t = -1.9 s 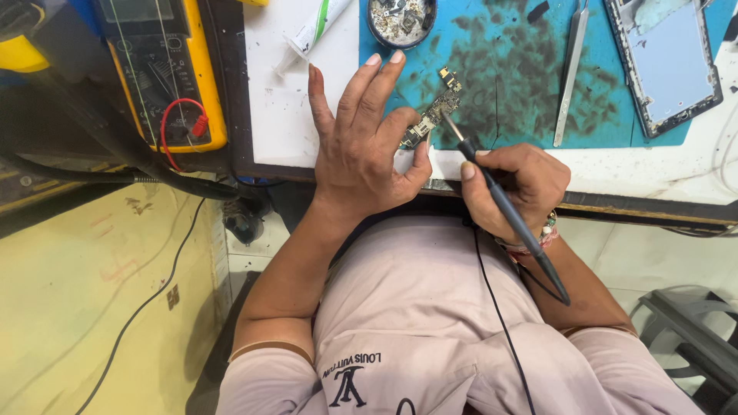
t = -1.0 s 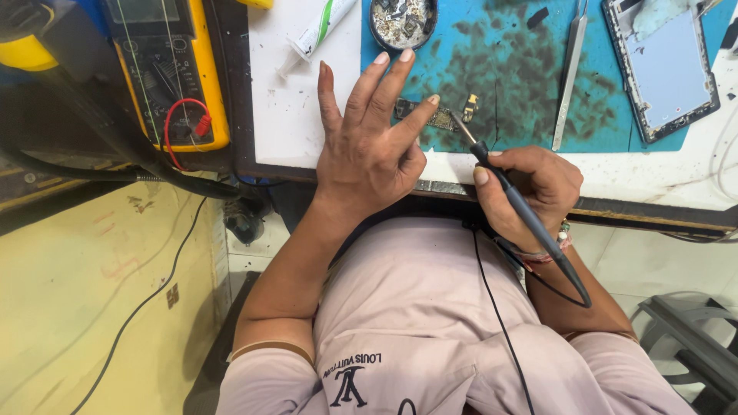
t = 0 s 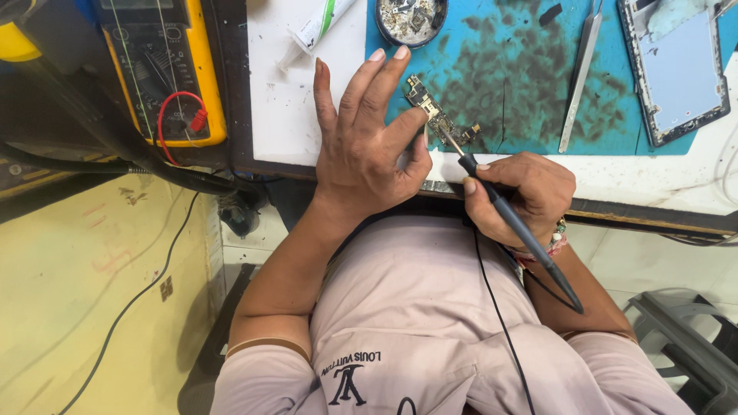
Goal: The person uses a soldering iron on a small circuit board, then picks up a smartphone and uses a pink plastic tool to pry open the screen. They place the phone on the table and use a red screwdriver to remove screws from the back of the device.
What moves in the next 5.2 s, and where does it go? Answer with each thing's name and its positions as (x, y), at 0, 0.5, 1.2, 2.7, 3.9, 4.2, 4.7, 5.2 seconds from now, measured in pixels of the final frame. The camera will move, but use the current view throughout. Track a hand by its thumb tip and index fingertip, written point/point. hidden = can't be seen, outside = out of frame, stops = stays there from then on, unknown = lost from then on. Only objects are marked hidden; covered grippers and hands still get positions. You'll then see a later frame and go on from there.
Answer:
soldering iron: (510, 216) (506, 217) (507, 214) (510, 215) (509, 221) (507, 220) (509, 223) (485, 211)
left hand: (423, 133)/(419, 123) (424, 132)/(419, 125) (424, 133)/(420, 123) (425, 133)/(421, 125) (426, 133)/(422, 126) (425, 136)/(420, 127) (425, 139)/(419, 128) (417, 136)/(419, 98)
right hand: (468, 177)/(486, 170) (464, 179)/(482, 175) (468, 174)/(486, 170) (475, 172)/(491, 169) (467, 182)/(486, 179) (467, 183)/(483, 178) (475, 182)/(490, 176) (462, 166)/(461, 153)

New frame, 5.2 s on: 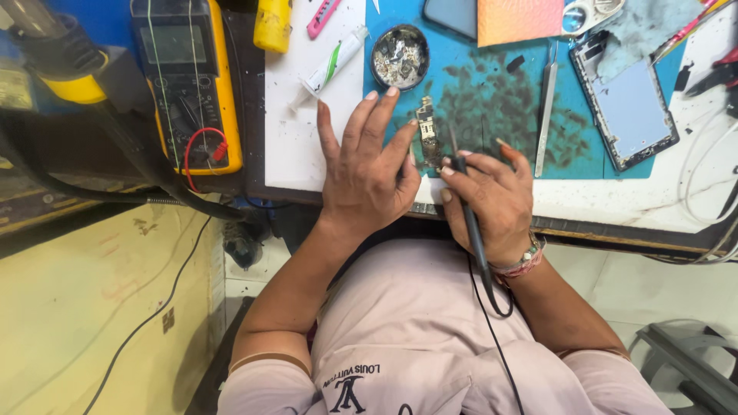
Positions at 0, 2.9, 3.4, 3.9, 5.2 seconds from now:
small circuit board: (428, 133) (402, 81) stops
black smartphone with cracked screen: hidden (357, 169) (457, 137) (482, 131) (502, 121)
dark phone case: hidden (357, 169) (457, 137) (482, 131) (502, 121)
orange Aurora packet: hidden hidden hidden (626, 13) (696, 82)
left hand: (409, 158)/(410, 126) (339, 222)/(380, 199) (460, 154)/(465, 142) (458, 133)/(463, 130) (425, 122)/(426, 82)

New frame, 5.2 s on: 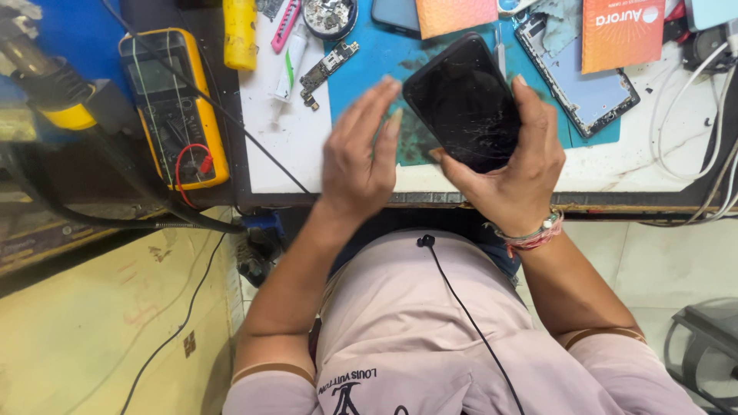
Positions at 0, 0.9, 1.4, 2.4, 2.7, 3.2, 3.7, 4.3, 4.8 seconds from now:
black smartphone with cracked screen: (465, 106) (454, 161) (457, 158) (448, 123) (437, 137) (329, 107) (347, 113) (447, 146) (448, 158)
dark phone case: (465, 106) (454, 161) (457, 158) (497, 114) (489, 125) (550, 43) hidden hidden hidden
left hand: (394, 117)/(394, 82) (451, 204)/(437, 111) (449, 205)/(440, 111) (444, 175)/(439, 56) (447, 184)/(451, 76) (257, 104)/(330, 27) (255, 107)/(342, 40) (437, 165)/(438, 118) (420, 162)/(437, 143)
right hand: (439, 150)/(518, 82) (509, 114)/(505, 155) (503, 105)/(502, 156) (475, 137)/(460, 126) (480, 151)/(467, 120) (571, 40)/(548, 29) (412, 155)/(398, 141) (476, 151)/(493, 126) (462, 169)/(511, 153)

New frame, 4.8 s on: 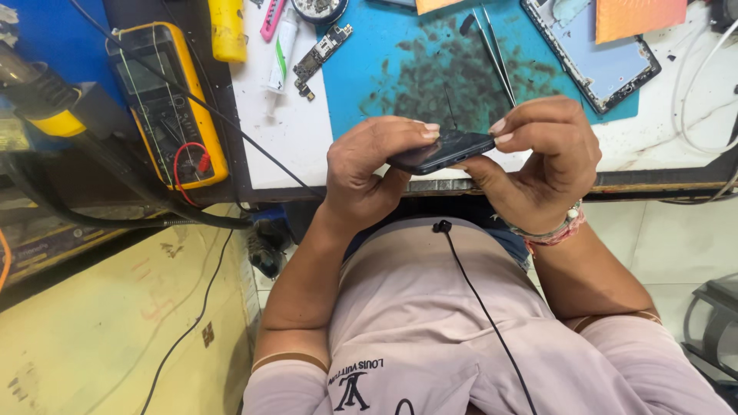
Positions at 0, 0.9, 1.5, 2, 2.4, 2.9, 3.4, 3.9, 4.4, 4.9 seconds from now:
black smartphone with cracked screen: (441, 151) (449, 162) (453, 138) (457, 126) (460, 112) (458, 114) (414, 111) (404, 112) (410, 100) (458, 81)
left hand: (412, 156)/(427, 137) (422, 157)/(442, 144) (425, 134)/(446, 126) (429, 128)/(442, 117) (428, 121)/(432, 120) (421, 128)/(430, 120) (384, 114)/(379, 96) (389, 115)/(372, 104) (384, 114)/(372, 99) (417, 144)/(393, 99)
right hand: (456, 162)/(506, 142) (474, 171)/(504, 167) (470, 152)/(505, 146) (472, 132)/(508, 127) (473, 122)/(512, 113) (485, 122)/(499, 116) (454, 122)/(471, 116) (424, 120)/(430, 116) (416, 109)/(465, 56) (463, 97)/outside

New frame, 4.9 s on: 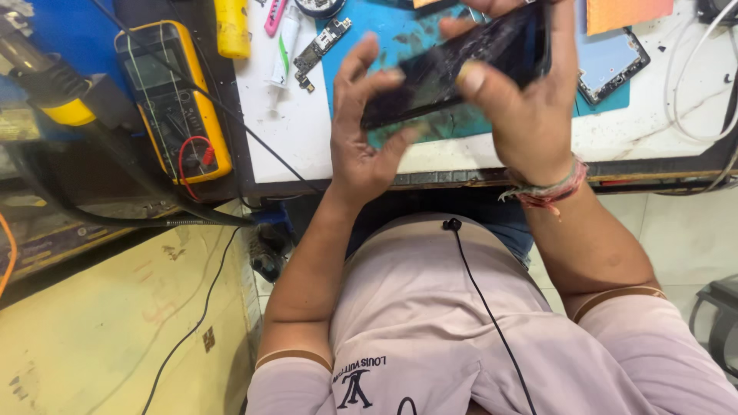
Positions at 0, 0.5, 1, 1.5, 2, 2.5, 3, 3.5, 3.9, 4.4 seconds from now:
black smartphone with cracked screen: (457, 67) (386, 99) (389, 105) (377, 100) (401, 111) (387, 104) (394, 110) (391, 107) (404, 105) (414, 110)
left hand: (417, 131)/(393, 87) (387, 89)/(382, 61) (398, 92)/(386, 79) (401, 102)/(359, 62) (436, 119)/(380, 63) (405, 102)/(367, 70) (412, 103)/(380, 79) (432, 112)/(372, 69) (444, 118)/(372, 62) (445, 142)/(384, 60)
right hand: (462, 80)/outside (432, 177)/(436, 102) (457, 151)/(446, 133) (451, 157)/(437, 134) (450, 147)/(433, 123) (459, 161)/(452, 141) (466, 158)/(456, 140) (465, 167)/(467, 159) (464, 164)/(481, 147) (447, 87)/(456, 50)

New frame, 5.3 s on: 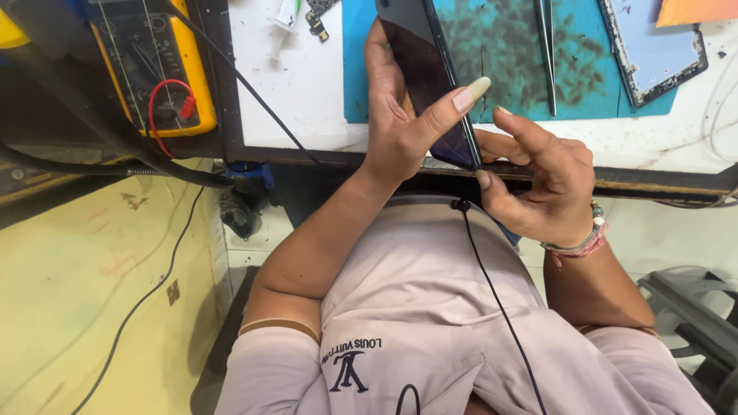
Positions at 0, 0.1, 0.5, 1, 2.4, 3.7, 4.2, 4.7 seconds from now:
black smartphone with cracked screen: (428, 78) (428, 77) (428, 76) (431, 81) (448, 122) (419, 142) (420, 149) (422, 140)
metal tweezers: (547, 51) (547, 51) (547, 51) (547, 51) (613, 84) hidden hidden hidden
left hand: (465, 99)/(413, 16) (467, 97)/(413, 16) (466, 101)/(405, 21) (468, 109)/(402, 27) (482, 156)/(437, 65) (455, 170)/(395, 79) (457, 179)/(399, 83) (459, 167)/(402, 80)
right hand: (487, 172)/(502, 108) (489, 167)/(504, 107) (492, 163)/(510, 112) (491, 155)/(515, 129) (565, 66)/(576, 62) unknown

